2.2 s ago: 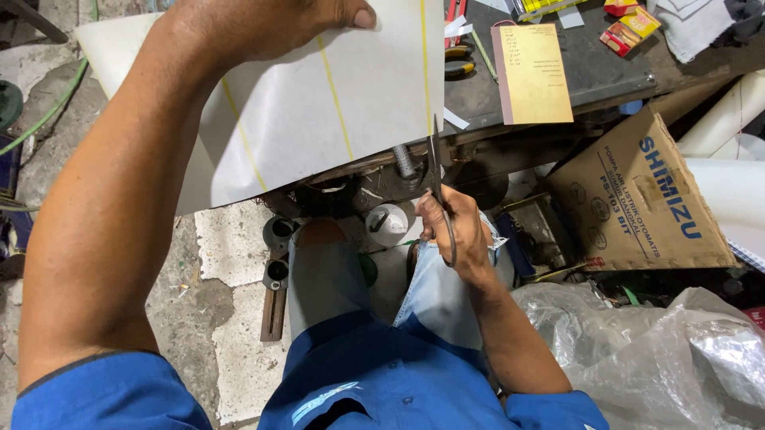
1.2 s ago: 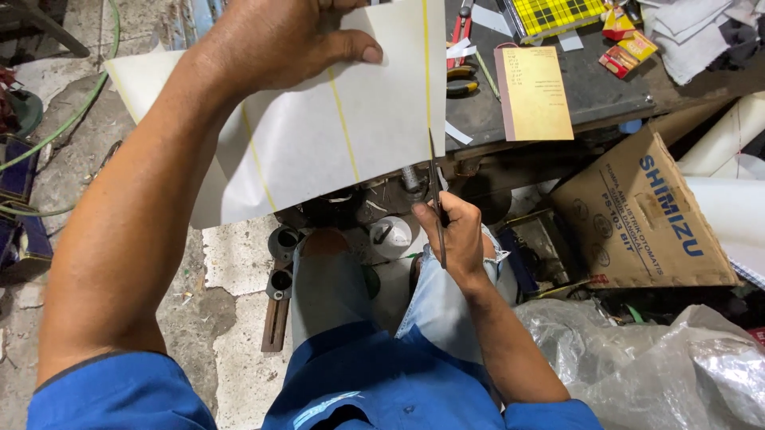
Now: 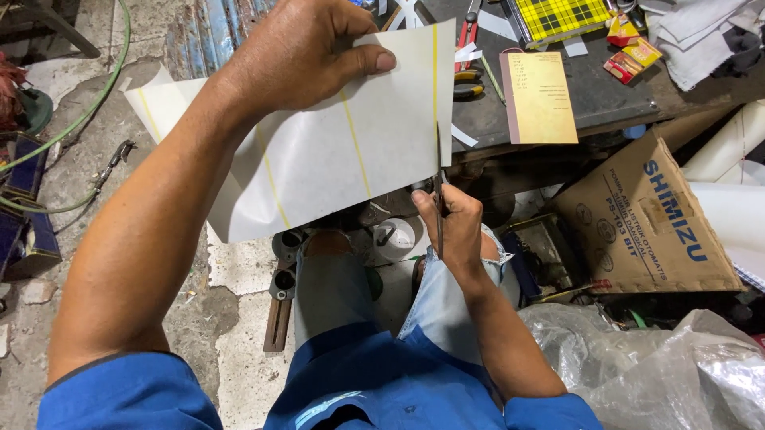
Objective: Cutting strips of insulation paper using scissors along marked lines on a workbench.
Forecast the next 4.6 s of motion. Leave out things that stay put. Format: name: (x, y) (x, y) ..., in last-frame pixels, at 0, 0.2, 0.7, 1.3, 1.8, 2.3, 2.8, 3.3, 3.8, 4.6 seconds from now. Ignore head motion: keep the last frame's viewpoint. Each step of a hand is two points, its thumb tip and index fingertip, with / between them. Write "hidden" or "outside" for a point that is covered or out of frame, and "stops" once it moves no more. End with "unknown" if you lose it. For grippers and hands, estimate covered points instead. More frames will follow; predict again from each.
white insulation paper sheet with yellow lines: (320, 134) (320, 136) (320, 144) (319, 146) (320, 158) (322, 160) (312, 157) (312, 151) (313, 139) hidden
dark metal scissors: (439, 189) (438, 188) (436, 179) (436, 177) (437, 171) (438, 163) (438, 141) (436, 128) (436, 114) (485, 100)
left hand: (391, 62)/(323, 57) (392, 67)/(334, 68) (393, 80)/(332, 77) (393, 85)/(330, 74) (397, 92)/(340, 89) (398, 96)/(333, 85) (400, 80)/(338, 74) (398, 72)/(347, 80) (402, 59)/(349, 60) unknown
right hand: (415, 192)/(444, 221) (414, 192)/(439, 220) (426, 187)/(446, 212) (418, 182)/(440, 205) (433, 191)/(439, 202) (431, 184)/(429, 192) (428, 162)/(437, 175) (429, 149)/(430, 161) (424, 139)/(416, 144) (462, 103)/(461, 134)

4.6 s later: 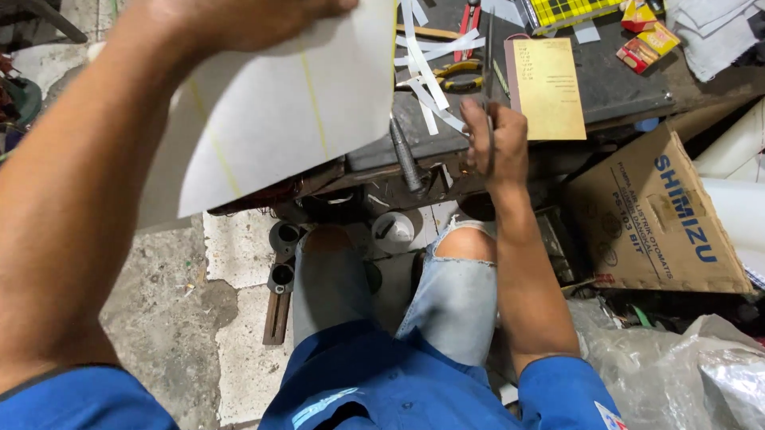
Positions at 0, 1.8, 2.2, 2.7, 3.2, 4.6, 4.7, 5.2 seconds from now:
white insulation paper sheet with yellow lines: hidden (296, 87) (294, 91) (298, 103) (302, 116) (304, 134) stops
dark metal scissors: (489, 96) (443, 185) (440, 181) (438, 178) (436, 168) (440, 156) stops
right hand: (464, 100)/(463, 132) (422, 197)/(440, 220) (417, 193)/(441, 214) (414, 181)/(447, 213) (412, 173)/(448, 202) (426, 172)/(438, 191) (416, 163)/(437, 192) (420, 163)/(441, 189)

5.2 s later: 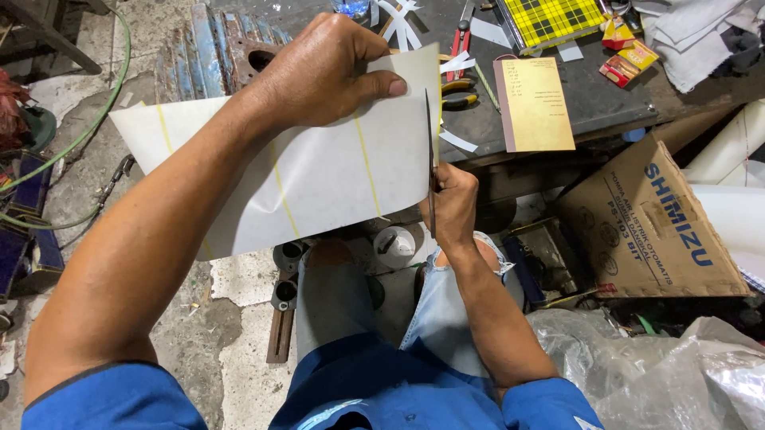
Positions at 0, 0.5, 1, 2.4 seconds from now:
white insulation paper sheet with yellow lines: (308, 153) (307, 158) (307, 161) (303, 175)
left hand: (406, 88)/(359, 87) (409, 94)/(345, 79) (409, 96)/(353, 90) (415, 123)/(371, 112)
right hand: (416, 173)/(436, 197) (423, 187)/(445, 196) (420, 173)/(441, 196) (425, 175)/(417, 190)

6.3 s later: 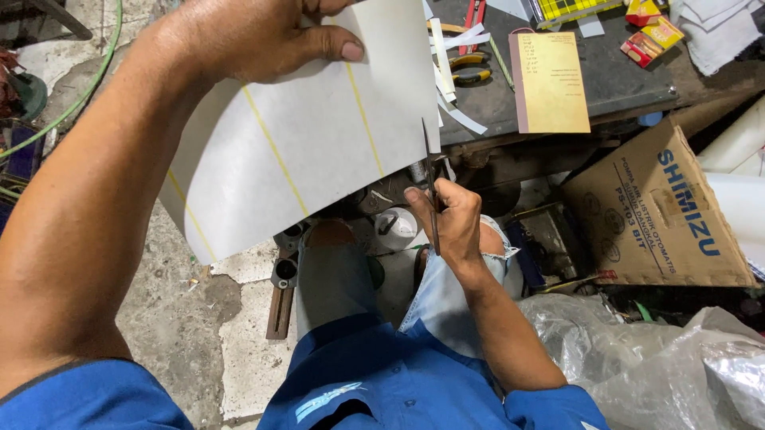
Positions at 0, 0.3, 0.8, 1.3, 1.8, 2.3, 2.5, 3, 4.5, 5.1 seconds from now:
white insulation paper sheet with yellow lines: (305, 119) (310, 123) (309, 131) (311, 132) (314, 136) (313, 150) (314, 148) (324, 153) (329, 161) (334, 161)
dark metal scissors: (432, 184) (434, 180) (432, 186) (434, 183) (428, 181) (430, 187) (431, 185) (435, 182) (442, 172) (445, 163)
left hand: (359, 49)/(306, 28) (363, 63)/(316, 45) (371, 57)/(311, 48) (369, 62)/(307, 53) (353, 61)/(331, 63) (377, 78)/(339, 79) (376, 79)/(334, 80) (387, 89)/(335, 85) (396, 80)/(336, 80) (400, 84)/(347, 85)
right hand: (407, 192)/(448, 216) (408, 189)/(450, 213) (408, 192)/(447, 217) (409, 188)/(448, 214) (406, 187)/(446, 215) (407, 191)/(439, 218) (411, 190)/(439, 217) (416, 189)/(449, 212) (421, 177)/(445, 198) (433, 177)/(448, 192)

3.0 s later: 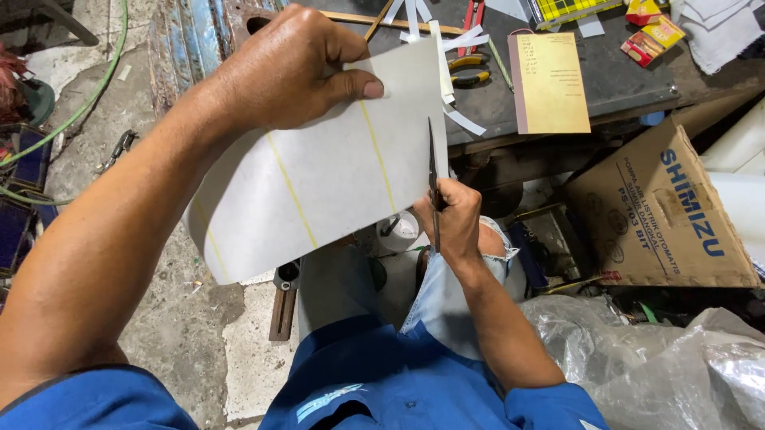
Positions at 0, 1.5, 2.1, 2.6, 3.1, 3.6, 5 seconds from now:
dark metal scissors: (433, 183) (440, 173) (442, 164) (443, 147) (443, 138) (448, 142) (434, 186)
left hand: (382, 91)/(330, 88) (391, 82)/(331, 83) (395, 86)/(342, 88) (399, 88)/(348, 89) (401, 90)/(356, 90) (405, 83)/(360, 83) unknown
right hand: (413, 190)/(447, 213) (419, 178)/(443, 199) (431, 178)/(446, 193) (429, 164)/(437, 180) (431, 163)/(449, 176) (435, 150)/(430, 171) (414, 200)/(429, 212)

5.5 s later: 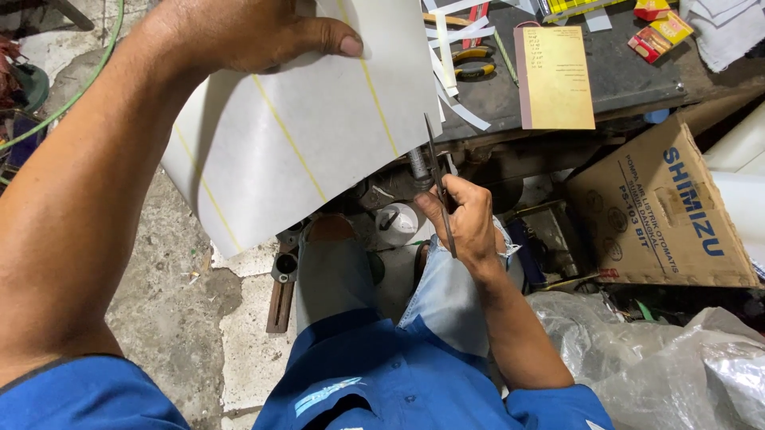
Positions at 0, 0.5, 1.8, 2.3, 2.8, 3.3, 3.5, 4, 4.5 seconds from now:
white insulation paper sheet with yellow lines: hidden (307, 112) (316, 133) (316, 133) (322, 146) (325, 148) (327, 150) (325, 154) (324, 160)
dark metal scissors: (438, 182) (440, 181) (440, 179) (440, 174) (442, 172) (445, 167) (446, 165) (445, 158) (447, 149)
right hand: (418, 196)/(436, 210) (419, 193)/(449, 213) (419, 184)/(449, 210) (425, 184)/(456, 206) (421, 178)/(455, 201) (433, 177)/(455, 197) (429, 173)/(451, 195) (435, 176)/(452, 192) (432, 168)/(454, 185)

